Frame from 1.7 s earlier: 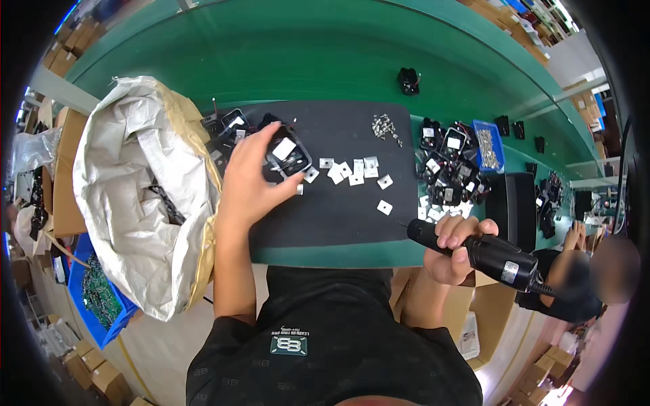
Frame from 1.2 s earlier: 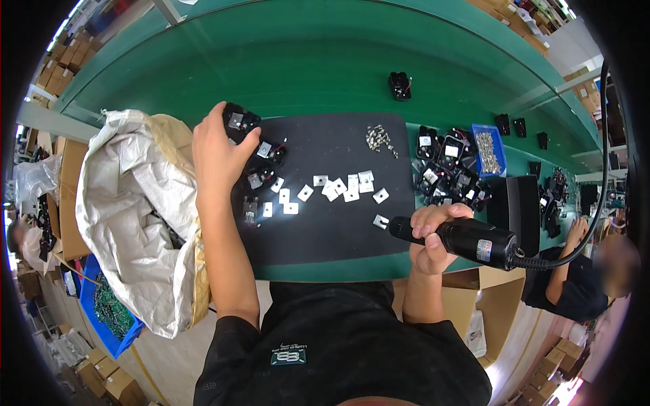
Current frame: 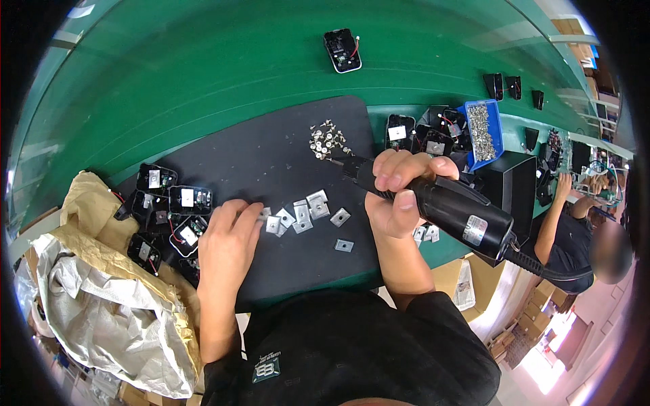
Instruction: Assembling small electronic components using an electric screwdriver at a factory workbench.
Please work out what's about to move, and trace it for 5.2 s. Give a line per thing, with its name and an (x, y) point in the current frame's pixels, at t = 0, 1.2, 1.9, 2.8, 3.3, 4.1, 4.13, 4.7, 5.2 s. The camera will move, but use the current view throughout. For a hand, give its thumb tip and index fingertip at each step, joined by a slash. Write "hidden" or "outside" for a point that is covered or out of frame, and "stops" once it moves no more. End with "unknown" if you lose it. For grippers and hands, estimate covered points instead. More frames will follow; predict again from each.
black electric screwdriver: (432, 201) (440, 242) (445, 253) (429, 292) (407, 293) (392, 272) (393, 270) (365, 229) (358, 215)
black plastic housing with circuit board: (342, 50) (329, 52) (286, 135) (290, 171) (290, 171) (290, 171) (290, 171) (297, 179) (299, 179)
small square metal plate: (263, 213) (324, 48) (284, 128) (286, 169) (286, 169) (286, 169) (286, 169) (296, 173) (296, 173)
left hand: (256, 226)/(257, 206) (317, 52)/(312, 46) (284, 126)/(276, 112) (323, 239)/(314, 221) (314, 238)/(310, 225) (309, 230)/(293, 192) (307, 226)/(288, 179) (304, 202)/(287, 154) (305, 203)/(289, 154)
right hand: (399, 199)/(443, 160) (379, 240)/(430, 207) (386, 252)/(440, 217) (435, 330)/(483, 270) (416, 337)/(465, 282) (401, 316)/(446, 256) (401, 313)/(446, 253) (356, 262)/(410, 191) (346, 245)/(398, 175)

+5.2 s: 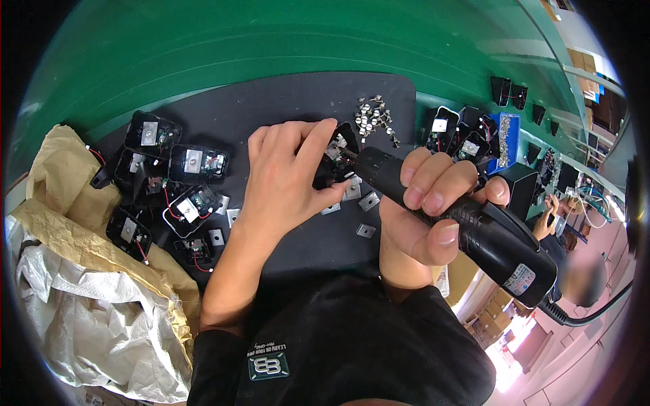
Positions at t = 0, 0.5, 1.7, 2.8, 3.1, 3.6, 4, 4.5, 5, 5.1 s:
black electric screwdriver: (460, 215) (456, 225) (494, 211) (496, 258) (488, 256) (477, 267) (484, 265) (488, 260) (485, 243) (477, 242)
black plastic housing with circuit board: (336, 154) (334, 153) (182, 199) (190, 205) stops
black plastic housing with circuit board: (501, 90) (501, 90) (501, 90) (501, 90) (501, 90) (501, 90) (501, 90) (469, 77) (363, 100) (314, 149)
small square metal plate: hidden hidden (322, 217) (305, 205) (341, 184) (500, 105) (487, 74) (474, 75) (374, 93) (322, 142)
left hand: (334, 181)/(333, 124) (335, 182)/(337, 124) (169, 220)/(122, 176) (299, 214)/(294, 196) (317, 191)/(310, 183) (501, 112)/(482, 100) (487, 74)/(478, 67) (473, 70)/(470, 58) (364, 94)/(366, 69) (312, 142)/(309, 120)
right hand: (443, 244)/(505, 184) (406, 247)/(457, 210) (473, 194)/(514, 173) (480, 280)/(510, 235) (453, 274)/(487, 236) (441, 297)/(469, 264) (454, 299)/(478, 264) (460, 291)/(484, 254) (463, 272)/(482, 231) (467, 268)/(472, 227)

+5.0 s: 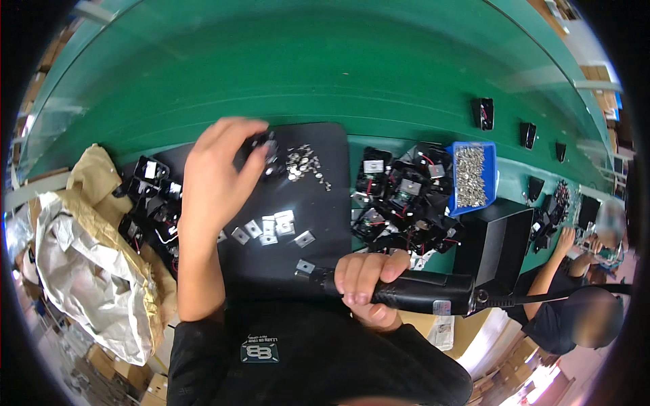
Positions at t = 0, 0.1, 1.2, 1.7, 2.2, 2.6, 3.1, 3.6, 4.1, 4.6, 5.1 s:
black electric screwdriver: (396, 288) (381, 286) (352, 325) (349, 318) (336, 306) (296, 277) (288, 249) (294, 252) (278, 253) stops
black plastic housing with circuit board: (263, 154) (245, 194) (255, 199) (255, 199) (255, 199) (257, 203) (257, 203) (254, 202) (254, 203) (254, 202) hidden
small square metal plate: (267, 148) (247, 189) (255, 195) (255, 195) (255, 195) (258, 197) (263, 195) (261, 194) (261, 196) (262, 195) hidden
left hand: (267, 149)/(265, 129) (244, 188)/(241, 171) (286, 280)/(278, 268) (286, 277)/(277, 265) (255, 232)/(248, 178) (261, 225)/(257, 177) stops
right hand: (368, 316)/(386, 274) (365, 312)/(378, 269) (358, 372)/(399, 331) (353, 359)/(391, 319) (327, 340)/(366, 304) (291, 310)/(339, 273) (277, 264)/(317, 226) (270, 256)/(314, 241) (266, 273)/(300, 238) stops

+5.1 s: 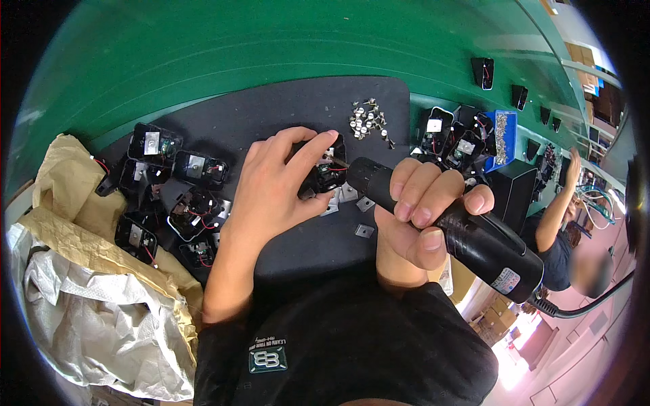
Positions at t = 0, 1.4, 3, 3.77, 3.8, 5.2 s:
black electric screwdriver: (449, 223) (440, 227) (473, 265) (489, 226) (489, 223) (483, 222)
black plastic housing with circuit board: hidden (322, 164) (97, 231) (111, 156) stops
small square metal plate: hidden (326, 154) (90, 227) hidden hidden hidden
small square metal plate: (293, 207) (293, 207) (293, 207) (293, 207) (293, 207) (315, 206)
right hand: (427, 248)/(483, 203) (414, 256)/(471, 212) (463, 283)/(493, 236) (478, 215)/(511, 194) (477, 209)/(511, 191) (463, 205)/(501, 185)

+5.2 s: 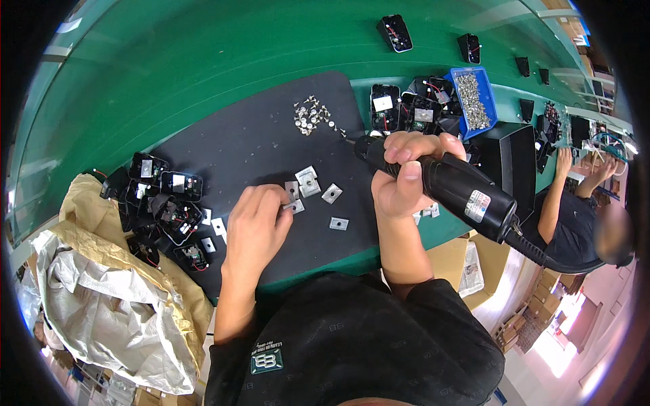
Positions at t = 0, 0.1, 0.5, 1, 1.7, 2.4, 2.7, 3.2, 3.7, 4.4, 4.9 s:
black electric screwdriver: (440, 183) (439, 183) (446, 196) (459, 211) (465, 238) (467, 222) (459, 215) (442, 215) (448, 216) (421, 249) (419, 232)
black plastic housing with circuit board: (395, 33) (395, 33) (395, 33) (395, 33) (395, 33) (370, 34) (317, 49) (259, 159) stops
small square metal plate: (285, 206) (286, 206) (274, 202) (273, 165) (376, 26) (356, 32) (306, 48) (258, 155) (264, 154) stops
left hand: (286, 210)/(284, 195) (284, 211)/(283, 198) (267, 211)/(266, 203) (270, 173)/(257, 166) (374, 28)/(366, 23) (351, 30)/(344, 20) (296, 50)/(293, 38) (248, 160)/(246, 135) (291, 200)/(287, 177) (313, 241)/(305, 223) (313, 241)/(303, 227)
right hand: (406, 168)/(453, 136) (403, 166)/(451, 134) (424, 197)/(466, 155) (436, 224)/(467, 179) (416, 267)/(449, 215) (417, 246)/(450, 196) (408, 238)/(439, 189) (393, 243)/(423, 188) (437, 250)/(460, 192) (441, 306)/(476, 239) (453, 280)/(478, 212)

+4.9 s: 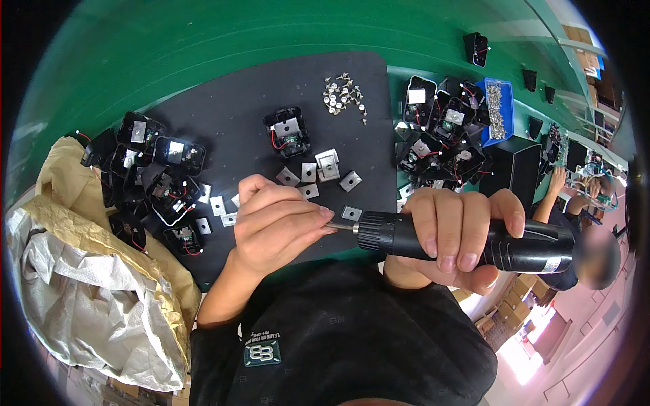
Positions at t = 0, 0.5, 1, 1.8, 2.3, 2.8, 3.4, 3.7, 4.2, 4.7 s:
black electric screwdriver: (465, 240) (460, 211) (424, 173) (409, 176) (477, 214) (482, 199) (480, 193) (496, 224) (486, 231) (464, 231)
black plastic housing with circuit board: (287, 132) (287, 132) (291, 141) (290, 139) (293, 137) (168, 242) (132, 213) stops
small square metal plate: (286, 128) (286, 128) (291, 131) (294, 127) (292, 130) (163, 231) (131, 215) hidden hidden hidden
small square metal plate: (326, 159) (326, 159) (326, 159) (326, 159) (326, 159) (326, 159) (326, 159) (326, 159) (328, 163) (297, 119)
left hand: (331, 233)/(323, 217) (291, 179)/(279, 109) (294, 175)/(289, 112) (295, 172)/(296, 111) (298, 163)/(291, 104) (200, 246)/(127, 213) (145, 238)/(98, 218) (269, 224)/(267, 209) (322, 174)/(325, 153) (305, 125)/(297, 113)
right hand: (491, 288)/(523, 229) (478, 256)/(527, 194) (402, 199)/(474, 143) (350, 190)/(413, 160) (441, 210)/(516, 145) (466, 177)/(510, 152) (474, 182)/(507, 142) (498, 237)/(532, 189) (466, 255)/(494, 195) (413, 260)/(448, 209)

